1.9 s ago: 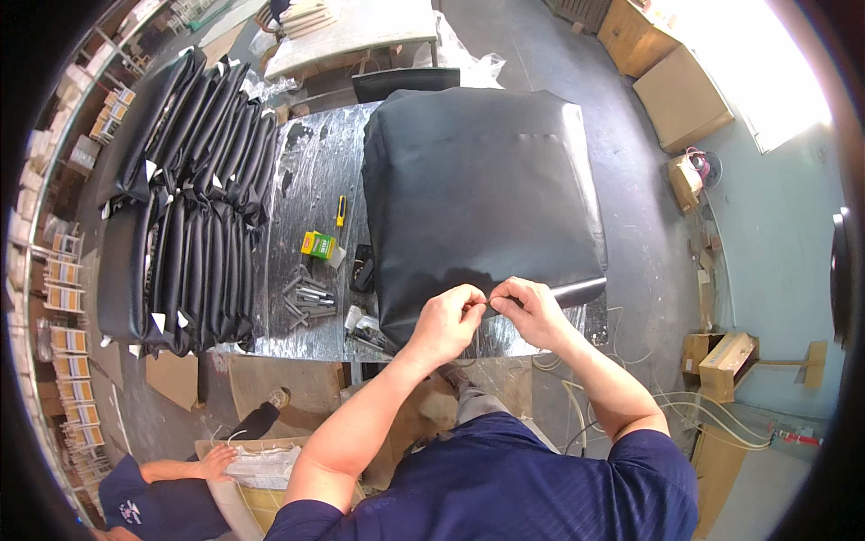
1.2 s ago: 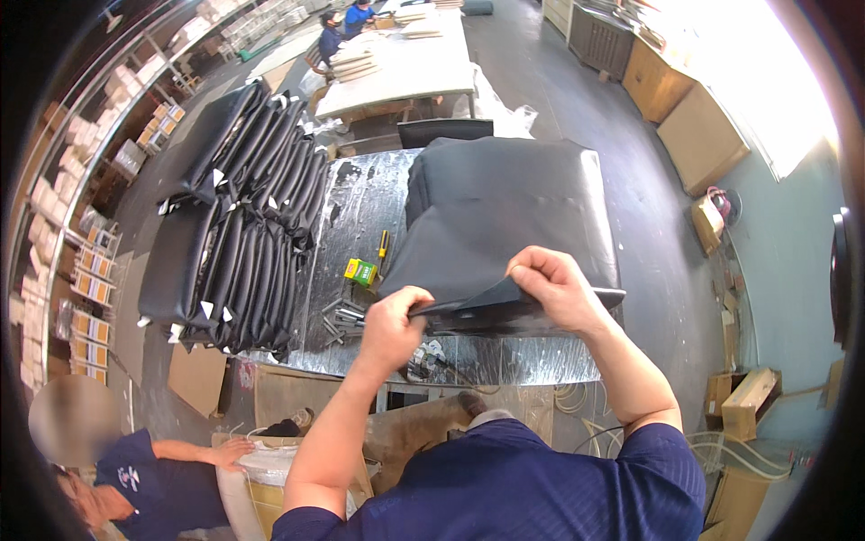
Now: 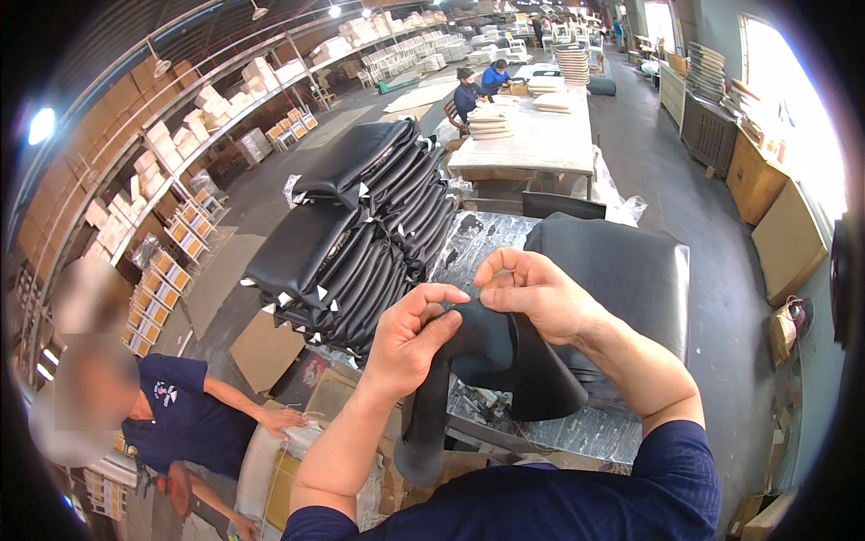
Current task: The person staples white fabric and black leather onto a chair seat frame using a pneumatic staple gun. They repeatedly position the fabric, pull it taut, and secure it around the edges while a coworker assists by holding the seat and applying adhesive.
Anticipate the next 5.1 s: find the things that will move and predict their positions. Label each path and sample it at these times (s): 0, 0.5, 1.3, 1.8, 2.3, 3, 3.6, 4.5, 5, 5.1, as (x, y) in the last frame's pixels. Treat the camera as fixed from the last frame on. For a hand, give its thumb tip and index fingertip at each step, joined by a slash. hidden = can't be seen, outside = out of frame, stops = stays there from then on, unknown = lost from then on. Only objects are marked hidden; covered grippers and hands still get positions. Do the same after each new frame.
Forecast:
black leather sheet: (484, 358) (470, 340) (387, 306) (322, 416) (330, 444) (333, 446) (230, 371) (331, 497) stops
left hand: (457, 321)/(461, 298) (440, 320)/(443, 300) (374, 282)/(373, 249) (305, 352)/(316, 346) (311, 462)/(318, 457) (316, 485)/(325, 477) (156, 388)/(155, 375) outside outside outside
right hand: (484, 297)/(475, 284) (468, 264)/(467, 259) (417, 185)/(399, 165) (253, 328)/(227, 310) (296, 382)/(304, 380) (307, 353)/(319, 363) (292, 215)/(303, 196) (423, 519)/(415, 517) (441, 527)/(433, 525) outside/(442, 540)

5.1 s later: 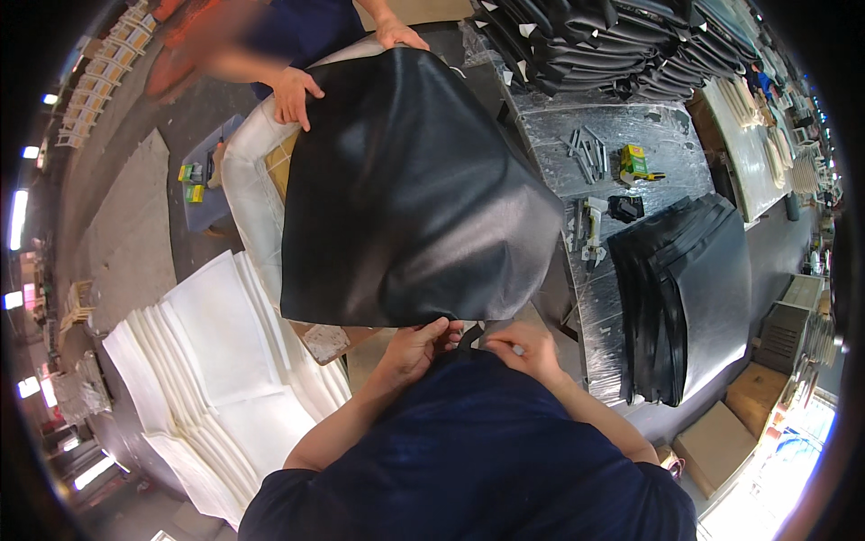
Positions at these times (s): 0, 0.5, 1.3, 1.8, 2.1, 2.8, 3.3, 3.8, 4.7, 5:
black leather sheet: (412, 196) (395, 184) (374, 171) (374, 163) (372, 162) (355, 171) (357, 161) (355, 161) (348, 164) (355, 166)
left hand: (443, 318)/(452, 318) (444, 307)/(452, 310) (347, 297)/(375, 296) (343, 298)/(374, 295) (347, 302)/(381, 303) (329, 309)/(344, 304) (314, 286)/(292, 295) (287, 299)/(287, 309) (391, 288)/(384, 268) (413, 269)/(411, 263)
right hand: (489, 353)/(493, 343) (463, 305)/(456, 317) (536, 220)/(537, 226) (501, 131)/(499, 138) (461, 97)/(463, 97) (464, 82)/(468, 84) (473, 77)/(477, 78) (474, 78)/(475, 78) (446, 267)/(442, 253) (430, 267)/(427, 258)

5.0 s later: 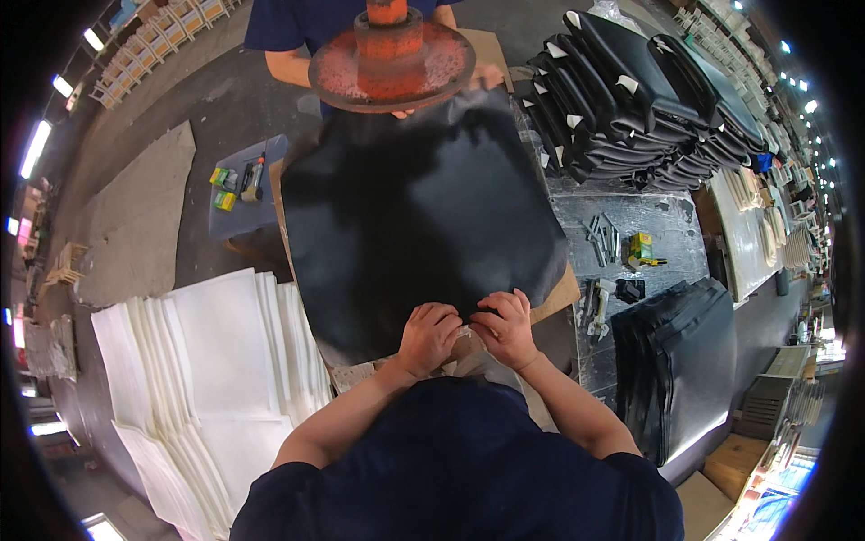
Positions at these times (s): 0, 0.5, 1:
left hand: (460, 326)/(459, 321) (457, 321)/(456, 317) (438, 322)/(436, 319)
right hand: (474, 326)/(474, 318) (480, 319)/(481, 313) (490, 316)/(490, 311)

